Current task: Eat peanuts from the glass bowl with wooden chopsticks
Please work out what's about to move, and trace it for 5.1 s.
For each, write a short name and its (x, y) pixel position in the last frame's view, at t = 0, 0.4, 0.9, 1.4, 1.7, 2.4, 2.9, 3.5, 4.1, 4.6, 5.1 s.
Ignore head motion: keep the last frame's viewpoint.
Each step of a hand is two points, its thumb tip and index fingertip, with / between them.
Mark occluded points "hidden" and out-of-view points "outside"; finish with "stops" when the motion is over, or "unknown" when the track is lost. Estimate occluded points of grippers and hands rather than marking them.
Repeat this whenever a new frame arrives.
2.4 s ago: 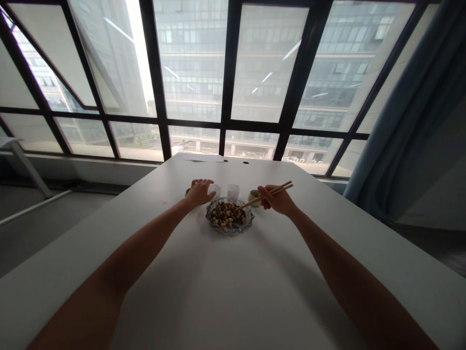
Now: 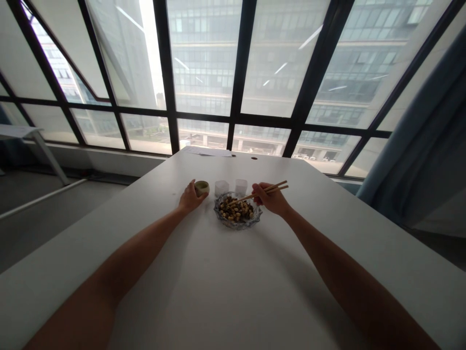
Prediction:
wooden chopsticks: (261, 193) (259, 193) (263, 190) (271, 183) (273, 184) (278, 181) (279, 182) (261, 189) (271, 189) (269, 189) (269, 194)
small translucent plastic cup: (221, 189) (221, 189) (221, 189) (221, 189) (221, 189) (221, 189) (222, 186) (233, 179) (221, 186) stops
left hand: (206, 193)/(196, 179) (206, 192)/(197, 180) (206, 193)/(198, 180) (207, 194)/(197, 181) (207, 197)/(202, 182) (205, 192)/(194, 182) (224, 190)/(220, 176) (230, 187)/(233, 167) (223, 188)/(218, 180) (221, 189)/(216, 181) (220, 191)/(211, 177)
right hand: (254, 182)/(255, 194) (250, 186)/(254, 197) (255, 181)/(255, 192) (275, 169)/(270, 182) (271, 172)/(268, 184) (276, 168)/(273, 181) (278, 169)/(275, 181) (258, 184)/(257, 189) (267, 176)/(265, 190) (261, 180)/(262, 192) (264, 186)/(260, 196)

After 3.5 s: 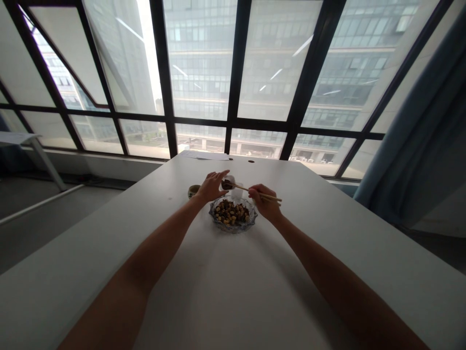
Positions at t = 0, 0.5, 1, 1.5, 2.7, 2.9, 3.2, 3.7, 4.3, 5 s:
wooden chopsticks: (256, 193) (266, 192) (264, 192) (264, 197) (262, 201) (256, 198) (252, 200) (262, 193) (261, 196) (257, 194)
small translucent plastic cup: (228, 183) (216, 190) stops
left hand: (226, 191)/(229, 171) (219, 192)/(215, 184) (218, 193)/(213, 185) (217, 195)/(208, 182) (215, 196)/(204, 186) (215, 197)/(204, 186) (216, 197)/(205, 186) (212, 193)/(210, 185) (219, 201)/(217, 202) (220, 205)/(226, 195)
right hand: (252, 187)/(252, 193) (261, 180)/(260, 194) (256, 184)/(257, 196) (258, 189)/(255, 200) (252, 187)/(259, 202) (248, 190)/(254, 201) (246, 190)/(250, 202) (256, 181)/(257, 194) (254, 183)/(257, 197) (252, 185)/(255, 196)

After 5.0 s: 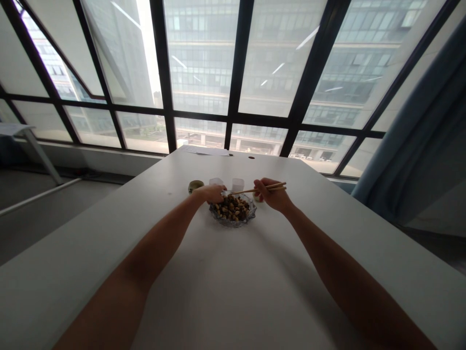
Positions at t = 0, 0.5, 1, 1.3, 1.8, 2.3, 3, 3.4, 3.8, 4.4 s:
wooden chopsticks: (258, 190) (255, 193) (253, 193) (254, 193) (263, 187) (267, 183) (283, 177) (289, 178) (277, 182) (263, 194)
left hand: (220, 200)/(227, 191) (223, 200)/(227, 190) (225, 193)/(225, 187) (218, 185)/(220, 180) (216, 188)/(214, 176) (217, 188)/(216, 175) (232, 185)/(230, 172) (239, 187)/(247, 171) (243, 188)/(248, 168) (223, 183)/(220, 174)
right hand: (254, 181)/(257, 192) (248, 190)/(253, 198) (246, 192)/(250, 198) (249, 189)/(252, 197) (263, 177)/(261, 188) (277, 169)/(269, 180) (290, 165)/(282, 176) (294, 166)/(286, 176) (278, 173)/(275, 182) (259, 182)/(261, 196)

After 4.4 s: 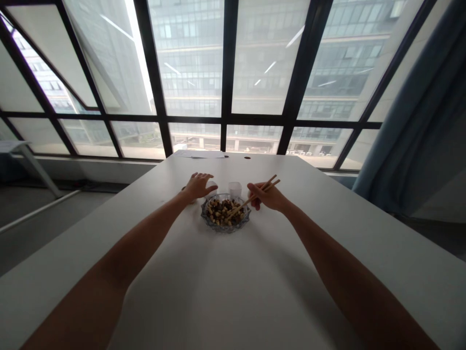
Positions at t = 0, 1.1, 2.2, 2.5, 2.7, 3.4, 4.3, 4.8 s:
wooden chopsticks: (254, 196) (252, 193) (253, 194) (253, 196) (249, 197) (257, 189) (265, 183) (281, 176)
left hand: (217, 187)/(213, 177) (198, 195)/(191, 183) (198, 195)/(191, 184) (198, 195)/(192, 184) (198, 195)/(191, 184) (199, 196)/(192, 184) (199, 197)/(190, 182) (214, 188)/(209, 177)
right hand: (248, 184)/(253, 198) (242, 185)/(245, 196) (241, 187)/(245, 198) (242, 187)/(245, 199) (241, 188)/(245, 200) (260, 170)/(258, 187) (268, 165)/(265, 181) (286, 158)/(280, 175)

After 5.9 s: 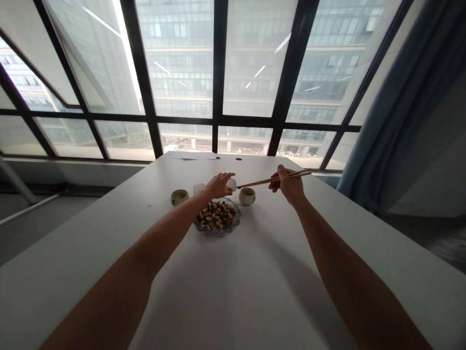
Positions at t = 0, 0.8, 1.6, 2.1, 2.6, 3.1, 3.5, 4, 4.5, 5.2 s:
wooden chopsticks: (274, 179) (291, 174) (241, 185) (238, 183) (242, 197) (240, 197) (237, 195) (245, 187) (247, 186) (241, 189)
small translucent plastic cup: (231, 185) (223, 190) stops
left hand: (231, 194)/(235, 175) (249, 206)/(252, 183) (203, 194)/(208, 172) (210, 195)/(208, 176) (211, 199)/(210, 183) (207, 198)/(206, 190) (193, 189)/(190, 183) (191, 200)/(182, 186) (191, 204)/(190, 187) (193, 203)/(188, 185)
right hand: (276, 162)/(272, 178) (293, 158)/(288, 173) (243, 173)/(239, 186) (236, 171)/(236, 185) (235, 182)/(240, 199) (231, 189)/(236, 201) (232, 188)/(237, 198) (244, 176)/(243, 188) (246, 173)/(246, 185) (232, 174)/(235, 193)

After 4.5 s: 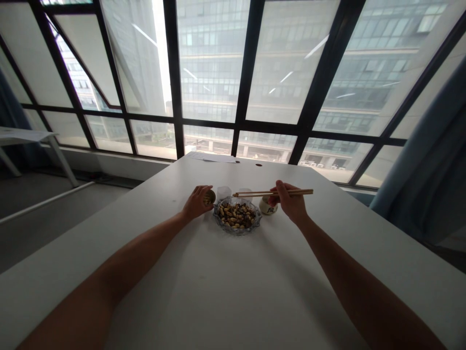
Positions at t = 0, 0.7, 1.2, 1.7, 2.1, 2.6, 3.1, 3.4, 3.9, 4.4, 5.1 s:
wooden chopsticks: (275, 193) (268, 196) (276, 195) (272, 200) (273, 200) (273, 199) (273, 200) (289, 191) (313, 185) (304, 191) (282, 199)
green ceramic cup: (268, 205) (268, 205) (268, 205) (268, 205) (268, 205) (268, 205) (268, 205) (268, 205) (272, 206) (279, 203) (270, 207)
left hand: (212, 205)/(213, 188) (214, 204)/(211, 186) (213, 200)/(207, 186) (213, 200)/(207, 187) (213, 200)/(208, 187) (213, 200)/(208, 188) (213, 200)/(208, 188) (220, 188)/(215, 178) (273, 214)/(272, 193) (274, 217)/(284, 191) (232, 194)/(230, 188)
right hand: (276, 180)/(272, 192) (261, 180)/(260, 199) (269, 182)/(269, 198) (261, 195)/(267, 207) (262, 191)/(267, 204) (262, 192)/(268, 205) (263, 191)/(268, 204) (282, 179)/(283, 192) (306, 171)/(305, 186) (291, 185)/(297, 195) (271, 187)/(274, 205)

